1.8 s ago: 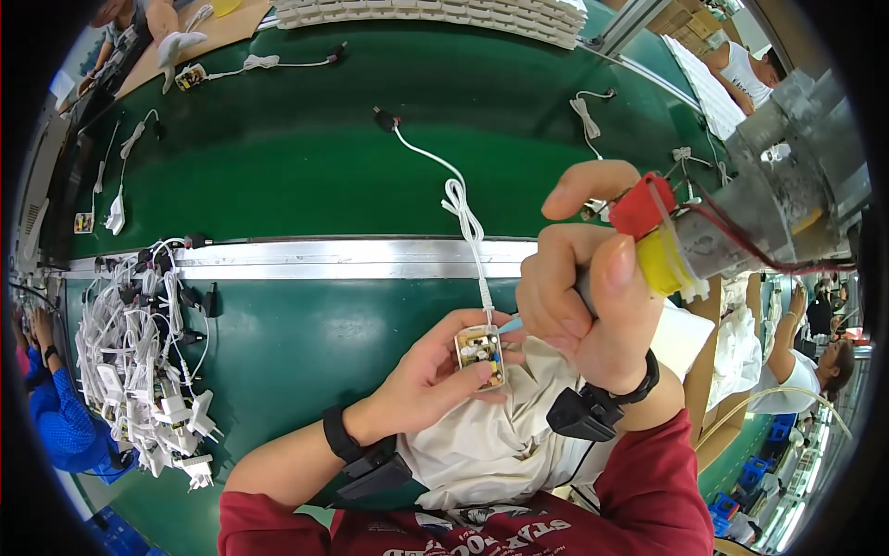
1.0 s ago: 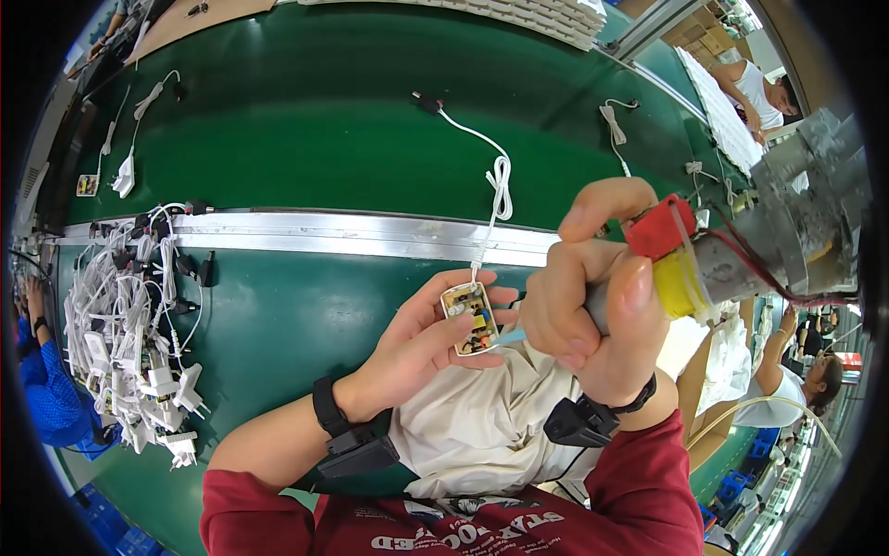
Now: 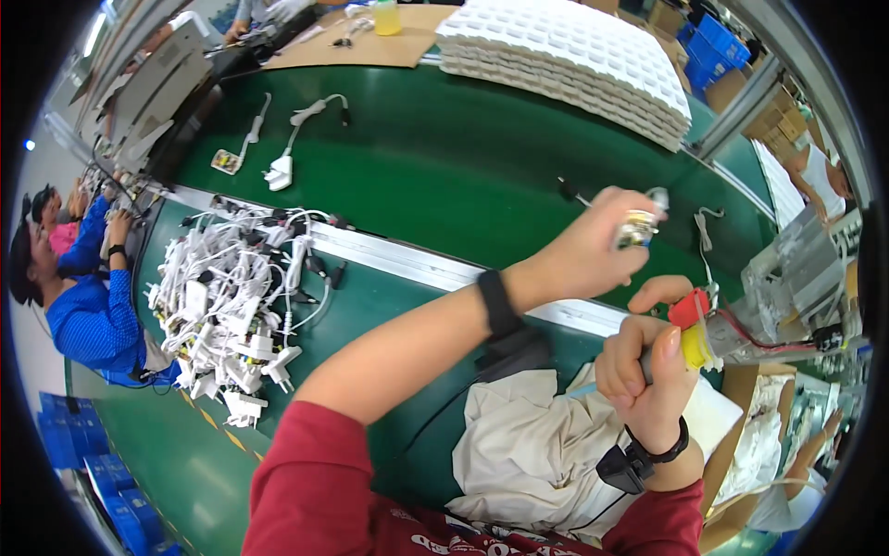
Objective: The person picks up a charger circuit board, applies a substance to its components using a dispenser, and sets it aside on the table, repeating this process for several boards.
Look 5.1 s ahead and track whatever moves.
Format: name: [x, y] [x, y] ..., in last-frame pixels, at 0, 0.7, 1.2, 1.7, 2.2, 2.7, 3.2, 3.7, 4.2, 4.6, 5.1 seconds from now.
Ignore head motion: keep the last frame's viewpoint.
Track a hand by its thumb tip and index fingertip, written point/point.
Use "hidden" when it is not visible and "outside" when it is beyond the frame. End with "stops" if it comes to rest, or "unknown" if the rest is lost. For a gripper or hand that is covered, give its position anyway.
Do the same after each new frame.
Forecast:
glue dispenser with red switch and blue nozzle: [699, 343] [695, 327] [705, 281] [693, 291] [681, 301] [668, 315] [666, 320] [665, 311] [673, 324] [688, 288] [640, 272]
open white charger with circuit board and cable: [636, 231] [613, 256] [613, 256] [613, 256] [613, 256] [613, 256] [613, 256] [613, 256] hidden hidden hidden
open white charger with circuit board and cable: [279, 172] [285, 170] [491, 217] [552, 379] [544, 381] [534, 357] [544, 359] [546, 360] [569, 206] [596, 237] [596, 237]
left hand: [643, 261]/[655, 225] [322, 172]/[301, 162] [490, 192]/[502, 196] [559, 386]/[577, 357] [552, 385]/[570, 353] [537, 351]/[556, 327] [534, 342]/[562, 324] [536, 341]/[564, 326] [586, 241]/[589, 203] [460, 290]/[455, 243] [378, 509]/[377, 489]
right hand: [690, 333]/[641, 305] [679, 308]/[644, 298] [683, 245]/[653, 252] [662, 256]/[641, 266] [638, 276]/[632, 277] [644, 286]/[621, 296] [644, 300]/[619, 301] [628, 298]/[603, 275] [656, 298]/[611, 286] [673, 258]/[638, 249] [650, 243]/[614, 290]

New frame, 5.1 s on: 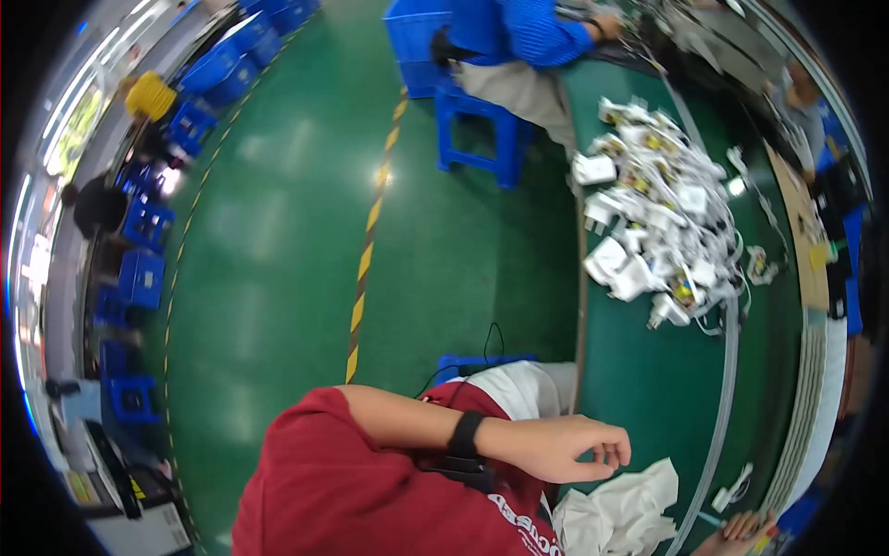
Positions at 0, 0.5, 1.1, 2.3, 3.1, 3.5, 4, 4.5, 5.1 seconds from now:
glue dispenser with red switch and blue nozzle: [767, 527] [763, 533] [758, 540] [760, 544] [770, 536] [769, 533] [769, 531] [770, 535] [762, 537]
open white charger with circuit board and cable: [758, 264] [758, 264] hidden [713, 503] [711, 504] [729, 492] [734, 495] [736, 496] [780, 474]
left hand: [608, 473]/[621, 460] [589, 491]/[597, 483] [762, 317]/[777, 318] [685, 504]/[690, 500] [679, 510]/[689, 508] [694, 496]/[700, 495] [703, 490]/[704, 498] [703, 492]/[701, 498] [738, 482]/[751, 466]

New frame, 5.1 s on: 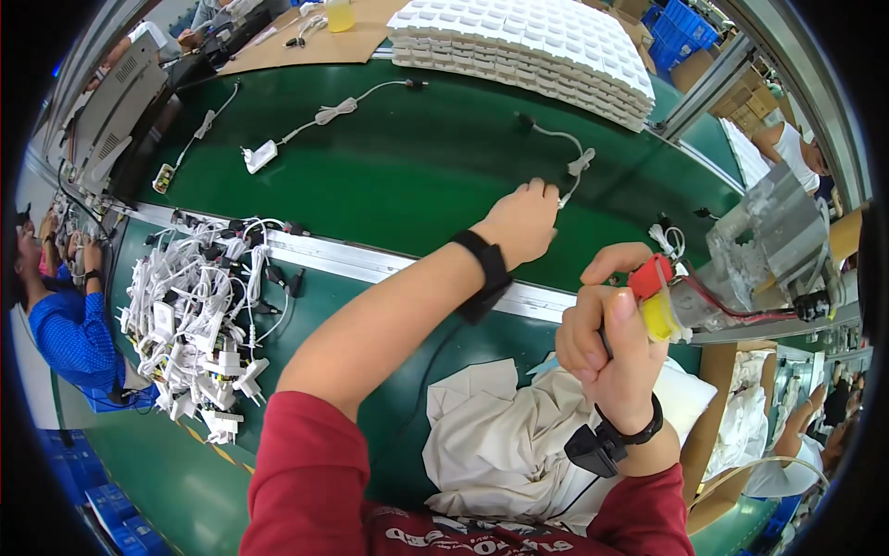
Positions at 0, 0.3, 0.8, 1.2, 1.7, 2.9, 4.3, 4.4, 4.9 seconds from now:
glue dispenser with red switch and blue nozzle: [661, 316] [652, 317] [666, 303] [674, 281] [665, 284] [638, 301] [652, 267] [647, 267] [629, 268]
open white charger with circuit board and cable: [260, 156] [260, 156] [455, 181] [535, 366] [529, 364] [520, 338] [559, 222] stops
left hand: [565, 220]/[550, 192] [331, 138]/[328, 123] [442, 154]/[457, 167] [532, 369]/[549, 342] [531, 377]/[551, 340] [510, 330]/[536, 310] [316, 283]/[309, 255] [229, 300]/[222, 278] [150, 362]/[146, 352]
right hand: [630, 287]/[596, 275] [619, 288]/[591, 275] [626, 268]/[600, 267] [623, 250]/[610, 250] [629, 245]/[612, 263] [621, 292]/[600, 285] [629, 235]/[594, 236] [622, 236]/[587, 236] [596, 239]/[567, 241]

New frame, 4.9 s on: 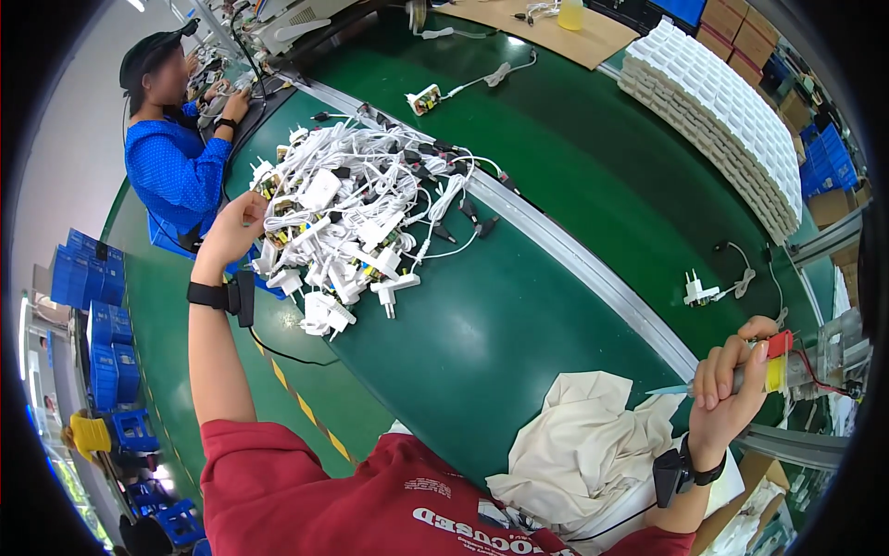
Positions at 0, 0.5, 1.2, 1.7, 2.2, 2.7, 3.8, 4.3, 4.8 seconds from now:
glue dispenser with red switch and blue nozzle: [776, 374] [775, 367] [772, 372] [784, 352] [778, 343] [766, 346] [764, 324] [756, 332] [766, 332]
open white charger with circuit board and cable: [264, 211] [244, 217] [689, 92] [683, 366] [691, 345] [677, 324] [679, 314] [695, 262] [695, 262]
open white charger with circuit board and cable: [425, 99] [425, 99] [425, 99] [425, 99] [425, 99] [425, 99] [425, 99] [425, 99] [660, 211]
left hand: [265, 221]/[266, 210] [237, 188]/[241, 182] [734, 71]/[726, 39] [648, 384]/[664, 364] [637, 393]/[664, 366] [634, 359]/[658, 336] [646, 341]/[663, 332] [647, 233]/[652, 202] [640, 207]/[638, 202]
right hand: [770, 340]/[749, 330] [767, 333]/[746, 324] [766, 338]/[744, 333] [773, 313]/[756, 308] [768, 307]/[750, 314] [756, 321]/[736, 319] [759, 316]/[734, 302] [750, 310]/[727, 296] [753, 304]/[736, 295]

